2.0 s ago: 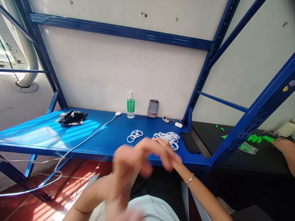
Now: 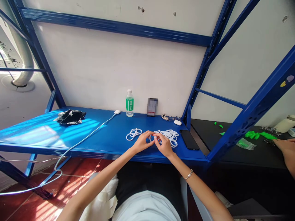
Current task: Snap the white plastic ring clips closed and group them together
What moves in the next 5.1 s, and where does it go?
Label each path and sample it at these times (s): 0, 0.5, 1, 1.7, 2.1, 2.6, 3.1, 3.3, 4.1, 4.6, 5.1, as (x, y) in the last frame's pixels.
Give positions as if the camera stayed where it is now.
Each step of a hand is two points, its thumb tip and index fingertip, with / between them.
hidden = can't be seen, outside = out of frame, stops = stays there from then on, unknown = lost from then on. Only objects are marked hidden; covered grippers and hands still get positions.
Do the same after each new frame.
left hand: (155, 140)/(157, 135) (155, 140)/(156, 135) (154, 138)/(155, 131) (155, 137)/(157, 134) (153, 135)/(154, 139) (153, 135)/(153, 139) (154, 135)/(152, 143) (153, 136)/(151, 144) (154, 135)/(151, 144) (154, 136)/(152, 145) (153, 136)/(150, 143)
right hand: (156, 138)/(153, 136) (156, 138)/(153, 137) (156, 138)/(154, 135) (156, 137)/(155, 134) (156, 136)/(155, 133) (156, 137)/(155, 135) (155, 138)/(154, 139) (155, 138)/(155, 142) stops

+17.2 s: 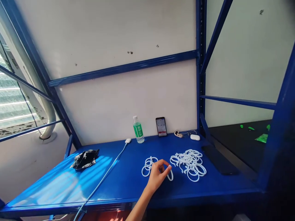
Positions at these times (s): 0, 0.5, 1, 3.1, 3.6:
white plastic ring clip: (170, 174) (159, 152) (158, 151) (159, 148) (161, 148)
left hand: (171, 165)/(170, 168) (161, 146)/(161, 150) (159, 147)/(159, 150) (160, 143)/(161, 147) (162, 142)/(163, 148)

